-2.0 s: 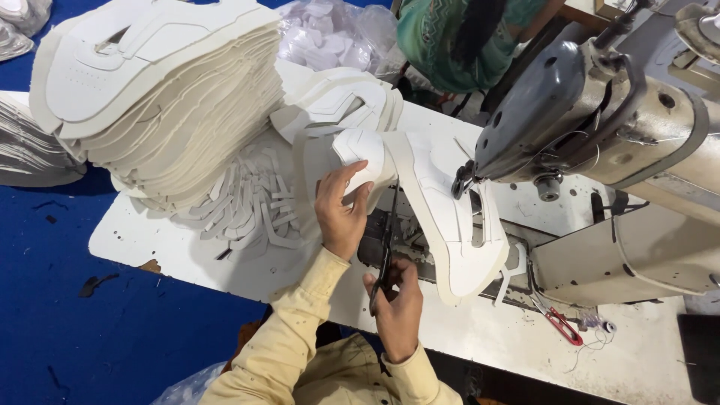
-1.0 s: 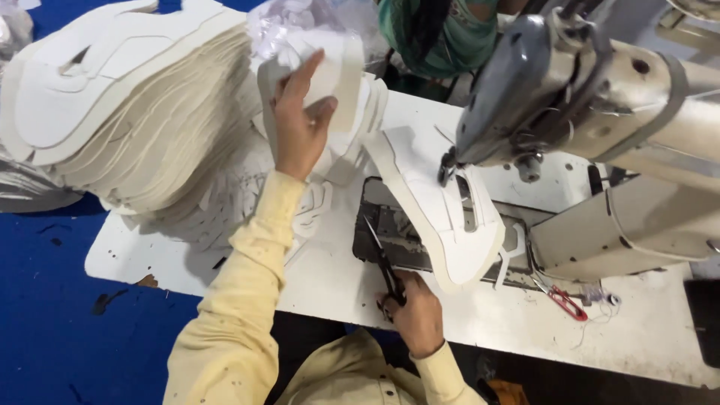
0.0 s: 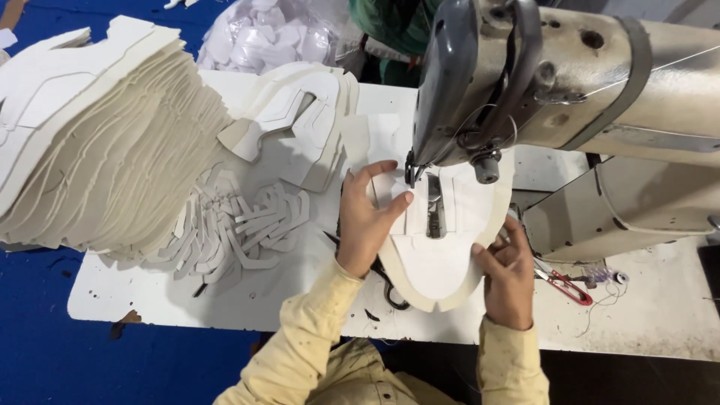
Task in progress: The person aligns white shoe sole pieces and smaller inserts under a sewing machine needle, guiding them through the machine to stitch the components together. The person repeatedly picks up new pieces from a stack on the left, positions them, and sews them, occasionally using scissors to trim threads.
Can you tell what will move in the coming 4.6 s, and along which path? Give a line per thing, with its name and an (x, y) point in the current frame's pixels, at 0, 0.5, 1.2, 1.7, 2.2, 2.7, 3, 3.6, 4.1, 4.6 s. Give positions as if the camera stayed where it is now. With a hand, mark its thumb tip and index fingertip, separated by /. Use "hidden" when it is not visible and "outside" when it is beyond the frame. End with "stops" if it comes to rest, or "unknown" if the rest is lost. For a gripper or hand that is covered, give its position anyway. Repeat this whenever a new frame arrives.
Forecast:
white shoe upper: (433, 231) (429, 231) (425, 224) (428, 224) (428, 207) (396, 190) (375, 199) (386, 209) (417, 228) (419, 218)
left hand: (412, 200)/(394, 169) (404, 197)/(388, 164) (405, 207)/(397, 182) (405, 218)/(394, 187) (405, 194)/(392, 159) (398, 212)/(381, 177) (402, 240)/(381, 201) (348, 200)/(358, 196) (404, 248)/(399, 230) (403, 229)/(399, 202)
right hand: (474, 250)/(495, 212) (474, 243)/(496, 207) (457, 250)/(473, 217) (454, 256)/(466, 226) (453, 233)/(465, 203) (660, 236)/(704, 218) (654, 246)/(700, 225) (619, 263)/(666, 241) (476, 264)/(472, 244) (445, 242)/(442, 238)

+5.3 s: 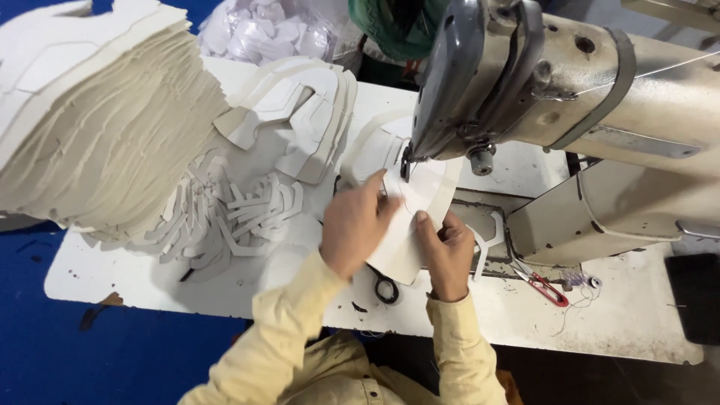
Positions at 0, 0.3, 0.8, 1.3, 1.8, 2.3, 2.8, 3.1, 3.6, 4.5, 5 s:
white shoe upper: (407, 197) (411, 184) (403, 183) (409, 182) (403, 178) stops
white shoe upper: (62, 54) (62, 54) (62, 54) (62, 54) (62, 54) (62, 54) (11, 92) (272, 252) (412, 279) (402, 262) (397, 266)
left hand: (403, 199)/(390, 176) (400, 220)/(385, 188) (390, 203)/(384, 174) (393, 176)/(392, 157) (363, 175)/(373, 162) (51, 66)/outside outside (228, 280)/(215, 242) (381, 304)/(379, 279) (232, 239)/(237, 232) (349, 285)/(343, 290)
right hand: (421, 214)/(418, 208) (419, 211)/(414, 211) (411, 198)/(429, 162) (421, 188)/(442, 162) (426, 186)/(434, 168) (461, 233)/(487, 210) (407, 310)/(396, 306) (369, 332)/(358, 302) (493, 319)/(502, 304) (402, 294)/(406, 277) (396, 290)/(397, 269)

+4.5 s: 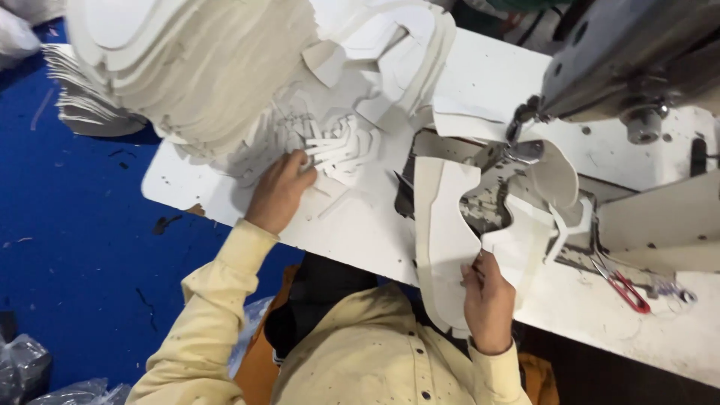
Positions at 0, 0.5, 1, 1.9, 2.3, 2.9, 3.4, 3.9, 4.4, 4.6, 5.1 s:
small white angled strip: hidden (402, 233) (449, 245) (452, 243) (452, 242) (459, 236) stops
left hand: (305, 183)/(311, 176) (418, 249)/(410, 253) (450, 253)/(445, 251) (455, 248)/(451, 245) (433, 239)/(413, 240) (448, 269)/(447, 253) (448, 267)/(445, 251) stops
right hand: (468, 269)/(476, 253) (464, 263)/(466, 243) (464, 263)/(466, 241) (454, 273)/(470, 233) (453, 279)/(468, 240) (453, 274)/(467, 234) (458, 268)/(466, 236) (454, 270)/(466, 237) (457, 270)/(465, 236) (453, 274)/(466, 235) (450, 276)/(464, 238)

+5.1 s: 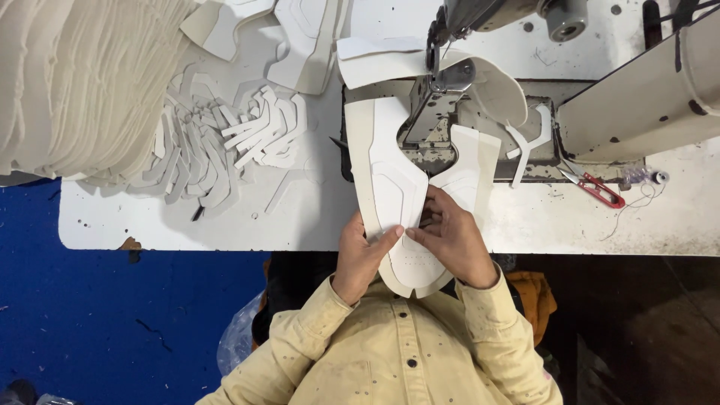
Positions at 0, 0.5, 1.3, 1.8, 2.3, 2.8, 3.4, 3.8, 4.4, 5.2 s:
white shoe upper: (420, 194) (424, 199) (424, 204) (422, 209) (421, 202) (419, 205) (416, 191) (443, 183) (421, 177) (417, 154)
small white angled strip: (407, 189) (411, 200) (415, 201) (413, 205) (411, 201) (412, 211) (408, 196) (436, 194) (434, 160) (442, 131)
left hand: (400, 228)/(394, 211) (404, 235)/(398, 217) (405, 236)/(396, 221) (406, 237)/(399, 222) (404, 238)/(398, 222) (405, 246)/(398, 226) (388, 204)/(381, 184) (416, 196)/(413, 182) (431, 143)/(435, 130) (439, 98)/(447, 77)
right hand: (408, 232)/(415, 189) (424, 213)/(419, 211) (414, 243)/(426, 194) (416, 243)/(426, 197) (414, 238)/(422, 194) (423, 217)/(420, 209) (416, 221)/(420, 223) (437, 221)/(437, 224) (426, 186)/(412, 194) (440, 146)/(424, 156)

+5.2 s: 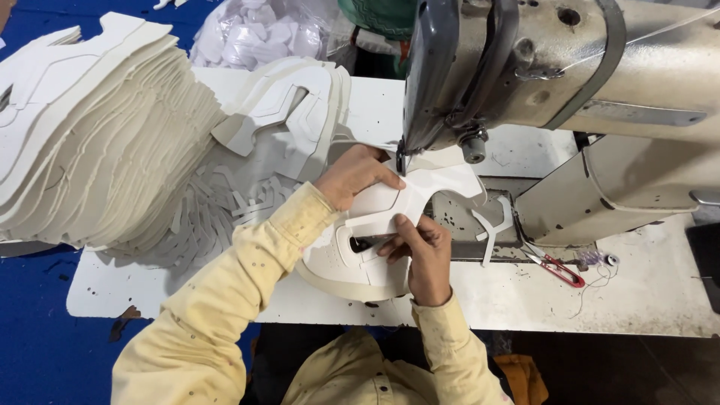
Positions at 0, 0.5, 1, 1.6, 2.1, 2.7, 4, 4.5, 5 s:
black scissors: (327, 228) (327, 228) (327, 228) (327, 228) (327, 228) hidden (346, 270) (306, 268) (361, 265)
white shoe upper: (371, 146) (371, 146) (371, 146) (371, 146) (371, 146) (371, 146) (242, 126) (249, 150) (233, 67)
white shoe upper: (382, 225) (381, 210) (376, 213) (375, 219) (384, 223) (421, 220) stops
small white angled strip: (402, 207) (396, 201) (397, 196) (406, 177) (406, 177) (400, 185) (409, 196) stops
left hand: (398, 182)/(405, 166) (386, 187)/(383, 148) (388, 193)/(377, 171) (393, 178)/(376, 158) (389, 174)/(371, 153) (385, 190)/(365, 170) (312, 164)/(294, 151) (306, 167)/(290, 157) (322, 111)/(268, 63)
right hand: (400, 218)/(389, 226) (377, 210)/(363, 221) (391, 204)/(378, 213) (408, 186)/(395, 202) (429, 273)/(428, 245) (464, 251)/(492, 216) (357, 280)/(368, 264) (328, 274)/(342, 256) (398, 277)/(402, 258)

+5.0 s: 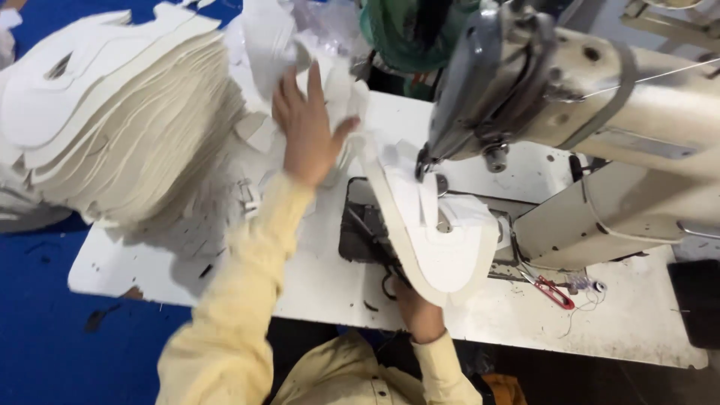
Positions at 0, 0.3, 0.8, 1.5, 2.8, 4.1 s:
black scissors: (382, 254) (396, 259) stops
white shoe upper: (290, 62) (322, 108) stops
white shoe upper: (433, 225) (425, 225) (433, 228) (433, 219) (430, 208) (393, 185)
left hand: (356, 113)/(316, 63) (396, 181)/(364, 139) (418, 193)/(405, 163) (409, 185)/(396, 154) (409, 190)/(398, 157) (380, 237)/(380, 211)
right hand: (403, 278)/(408, 260) (497, 242)/(467, 225) (448, 254)/(466, 227) (455, 235)/(472, 205) (450, 228)/(468, 202) (617, 246)/(663, 218)

